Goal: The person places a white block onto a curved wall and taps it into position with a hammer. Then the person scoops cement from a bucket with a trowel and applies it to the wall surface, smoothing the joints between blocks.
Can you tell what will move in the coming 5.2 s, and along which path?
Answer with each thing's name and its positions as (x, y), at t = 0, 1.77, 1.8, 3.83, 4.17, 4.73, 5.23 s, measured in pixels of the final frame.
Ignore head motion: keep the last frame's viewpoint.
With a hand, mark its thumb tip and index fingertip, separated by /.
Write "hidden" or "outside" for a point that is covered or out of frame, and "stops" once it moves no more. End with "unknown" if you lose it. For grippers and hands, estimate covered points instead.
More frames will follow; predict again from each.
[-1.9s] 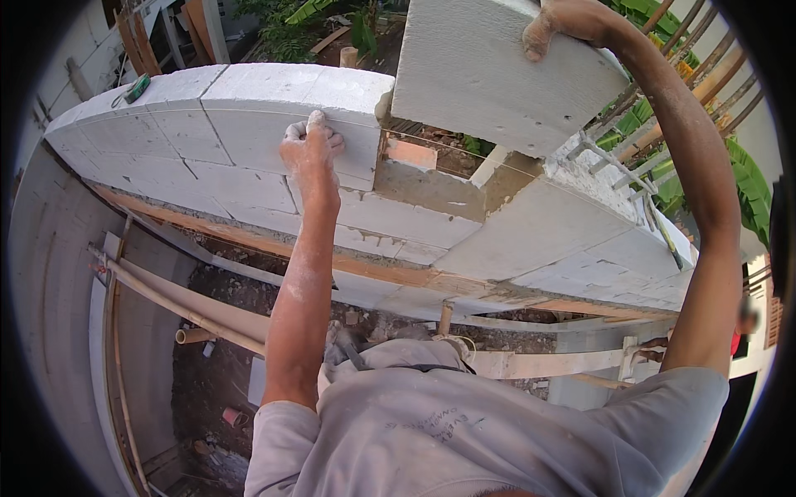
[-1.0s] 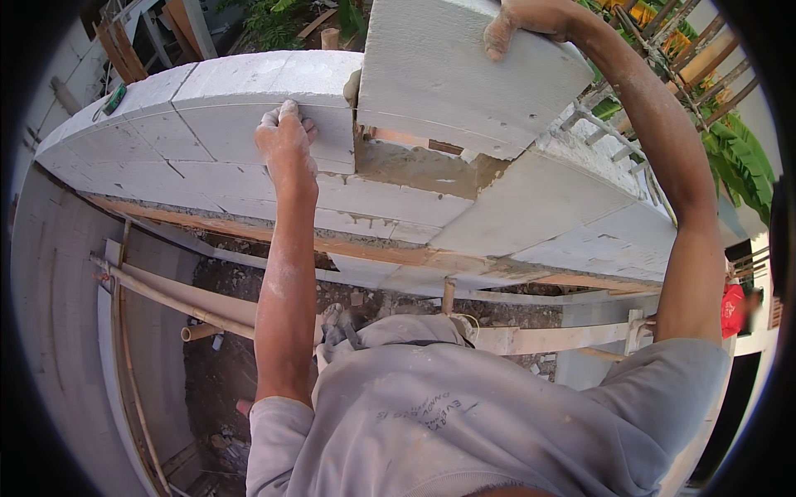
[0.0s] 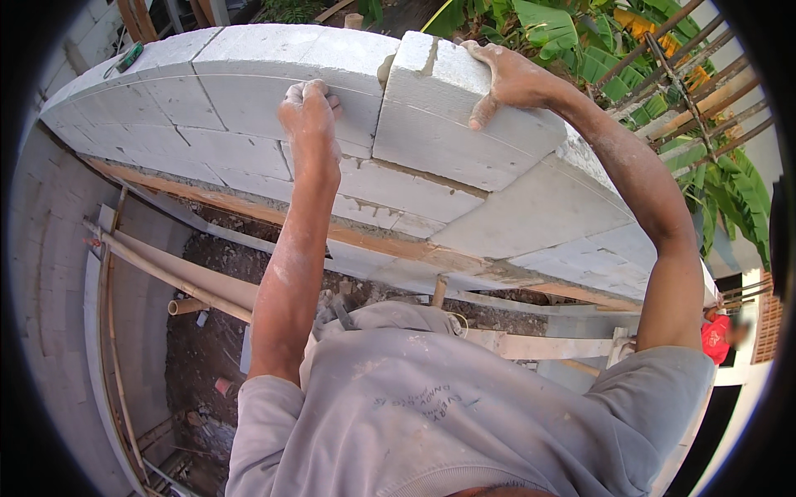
white concrete block: (463, 118) (468, 126) (470, 126) (459, 136) (455, 136) (415, 65) outside
yellow-handled claw hammer: hidden (700, 252) (706, 255) hidden (621, 215) (481, 257) (347, 301)
left hand: (316, 82)/(328, 85) (436, 73)/(425, 49) (440, 75)/(425, 47) (426, 53)/(415, 42) (418, 50)/(409, 41) (402, 1)/(396, 9) outside
right hand: (481, 123)/(472, 58) (692, 265)/(690, 261) (695, 276)/(691, 269) unknown

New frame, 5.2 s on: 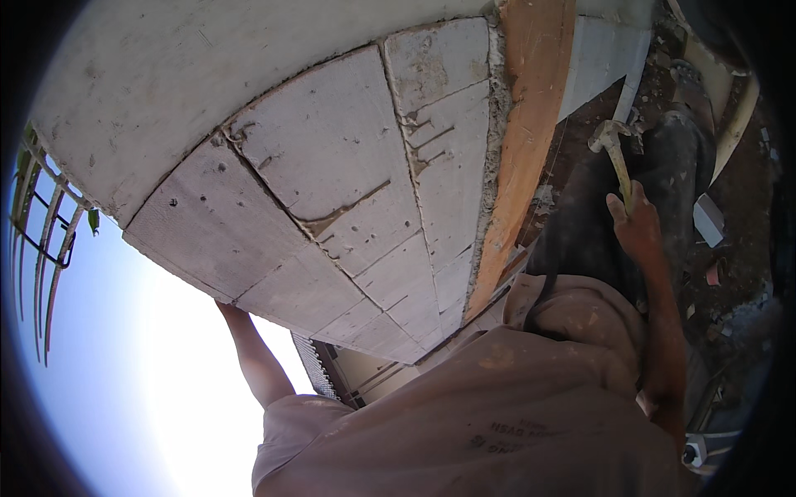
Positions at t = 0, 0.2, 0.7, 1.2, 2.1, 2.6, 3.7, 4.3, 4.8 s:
white concrete block: (211, 224) (228, 207) (250, 178) (218, 197) (227, 200) (214, 229) (199, 239) (198, 241) (203, 229)
yellow-handled claw hammer: (618, 164) (617, 168) (382, 225) (378, 187) (370, 167) (333, 117) (74, 272) (110, 321) (98, 329)
left hand: (194, 249)/(207, 239) (208, 250)/(221, 240) (222, 229)/(242, 220) (216, 229)/(242, 222) (217, 237)/(233, 221) (230, 266)/(201, 218) (222, 263)/(232, 218) (225, 253)/(237, 219) (226, 250)/(245, 210)
right hand: (615, 196)/(628, 189) (614, 200)/(628, 182) (396, 241)/(394, 199) (359, 177)/(325, 141) (360, 178)/(366, 132) (342, 146)/(395, 162) (76, 298)/(65, 273) (130, 332)/(122, 311) (105, 334)/(105, 317)

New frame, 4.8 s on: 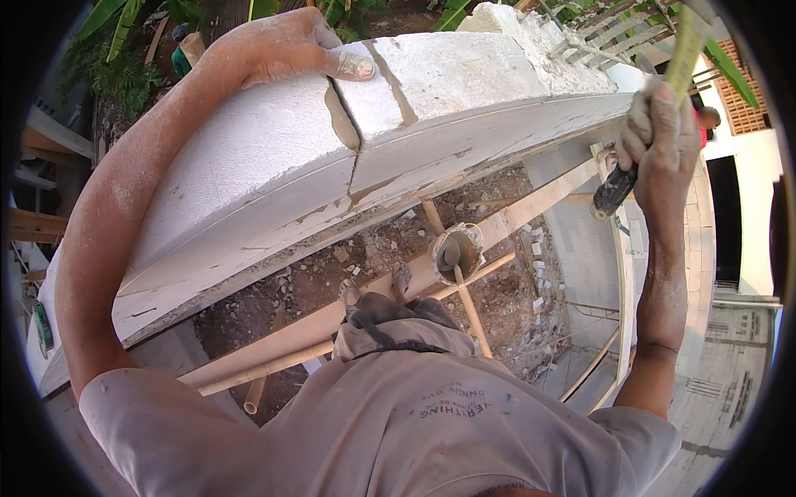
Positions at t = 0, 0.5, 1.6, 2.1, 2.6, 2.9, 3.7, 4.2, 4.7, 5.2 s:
white concrete block: (445, 106) (439, 106) (437, 95) (440, 104) (430, 104) (440, 108) (437, 104) (440, 105) (415, 109) (413, 112)
yellow-handled claw hammer: (680, 68) (653, 57) (456, 196) (643, 77) (612, 76) (672, 127) (656, 70) (567, 75) (545, 62) (521, 99)
left hand: (373, 89)/(325, 65) (359, 80)/(313, 51) (362, 65)/(300, 76) (351, 71)/(309, 76) (363, 72)/(350, 36) (373, 78)/(357, 38) (364, 75)/(344, 39) (384, 76)/(356, 43) (357, 71)/(344, 35) (350, 62)/(345, 26)
right hand: (668, 101)/(641, 97) (635, 101)/(611, 107) (462, 226)/(467, 202) (653, 101)/(643, 95) (629, 98)/(619, 107) (664, 101)/(640, 111) (633, 84)/(617, 97) (597, 100)/(592, 107) (570, 94)/(562, 99) (530, 126)/(520, 123)

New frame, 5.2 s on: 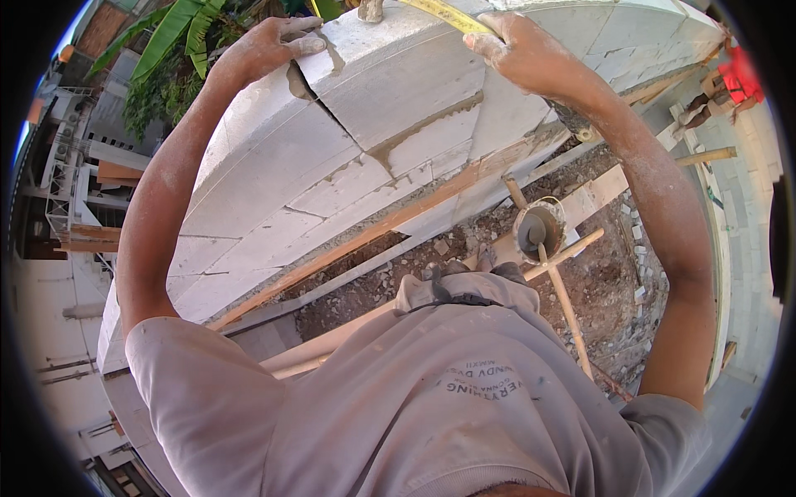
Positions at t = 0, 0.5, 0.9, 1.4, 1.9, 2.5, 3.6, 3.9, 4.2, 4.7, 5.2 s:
white concrete block: (398, 72) (416, 62) (423, 54) (401, 72) (373, 74) (374, 73) (394, 70) (392, 68) (395, 68) (410, 60) (399, 62)
yellow-handled claw hammer: (458, 21) outside outside (477, 68) (442, 246) (432, 275) (440, 273) (445, 276) (450, 275) (451, 267) outside
left hand: (323, 50)/(319, 27) (356, 95)/(340, 41) (348, 96)/(336, 38) (333, 67)/(319, 30) (291, 37)/(287, 23) (290, 42)/(294, 25) (303, 47)/(307, 29) (300, 53)/(309, 34) (307, 54)/(307, 36) (350, 49)/(327, 24) (370, 6)/(348, 27)
right hand: (470, 39)/(479, 45) outside outside (488, 105)/(497, 114) (453, 264)/(461, 253) (452, 290)/(458, 275) (462, 283)/(472, 276) (460, 280)/(474, 273) (462, 278)/(475, 270) (467, 274)/(474, 259) outside

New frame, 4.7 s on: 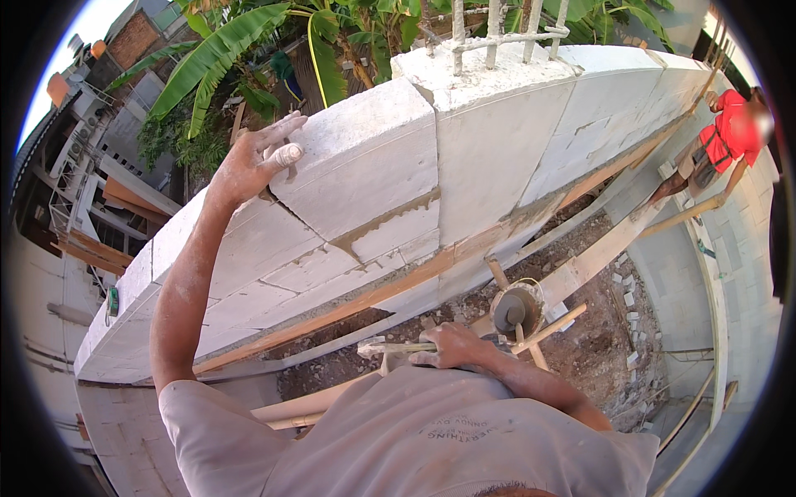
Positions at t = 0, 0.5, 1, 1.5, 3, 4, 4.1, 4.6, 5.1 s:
white concrete block: (363, 162) (377, 159) (402, 157) (388, 164) (398, 160) (388, 163) (389, 162) (387, 157) (382, 158)
yellow-handled claw hammer: (404, 348) (416, 7) (388, 43) (381, 84) (369, 44) (486, 25) (486, 49) (401, 307) (407, 288)
left hand: (307, 154)/(298, 123) (336, 106)/(322, 121) (358, 119)/(348, 112) (337, 125)/(329, 116) (345, 126)/(333, 131) (336, 130)/(332, 118) (336, 128)/(333, 115) (344, 122)/(336, 117) (347, 113)/(325, 129)
right hand: (417, 356)/(429, 342) (450, 27)/(452, 23) (403, 33)/(410, 35) (400, 61)/(408, 60) (386, 40)/(386, 44) (493, 45)/(494, 68) (492, 76)/(496, 95) (406, 294)/(408, 278) (408, 276)/(408, 256)

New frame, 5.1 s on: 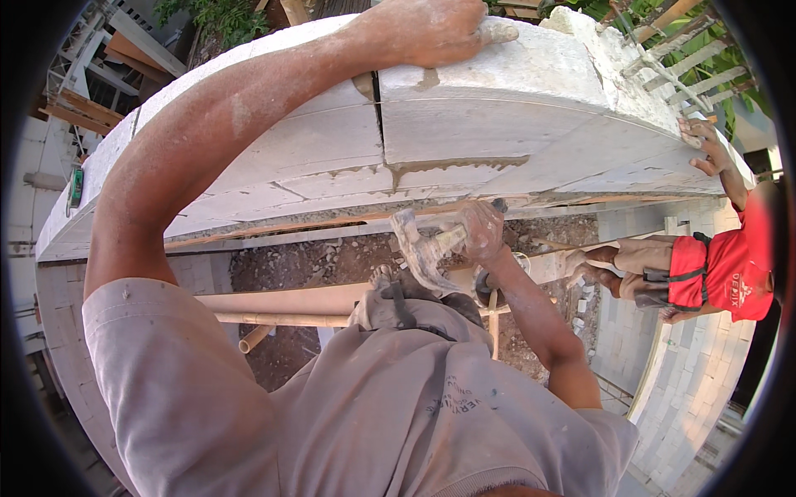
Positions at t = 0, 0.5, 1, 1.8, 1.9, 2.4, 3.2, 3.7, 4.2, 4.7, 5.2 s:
white concrete block: (483, 93) (486, 97) (489, 97) (493, 91) (499, 93) (495, 101) (492, 117) stops
yellow-handled claw hammer: (445, 242) (445, 199) (442, 219) (747, 98) (666, 75) (674, 220) (441, 396) (444, 388) (416, 392) (447, 306) (440, 288)
left hand: (506, 35)/(452, 32) (509, 36)/(450, 37) (506, 34)/(456, 31) (478, 30)/(450, 22) (485, 30)/(456, 22) (495, 8)/(451, 10) (283, 312)/(281, 304) (385, 248)/(381, 245) (263, 270)/(264, 262) (310, 278)/(311, 271) (329, 275)/(323, 270)
right hand: (449, 228)/(460, 208) (459, 207)/(467, 191) (458, 217)/(465, 196) (725, 110)/(704, 97) (684, 94)/(675, 90) (667, 234)/(647, 247) (434, 397)/(431, 396) (437, 394)/(433, 395) (413, 391)/(411, 396) (444, 323)/(444, 325) (441, 312)/(445, 309)

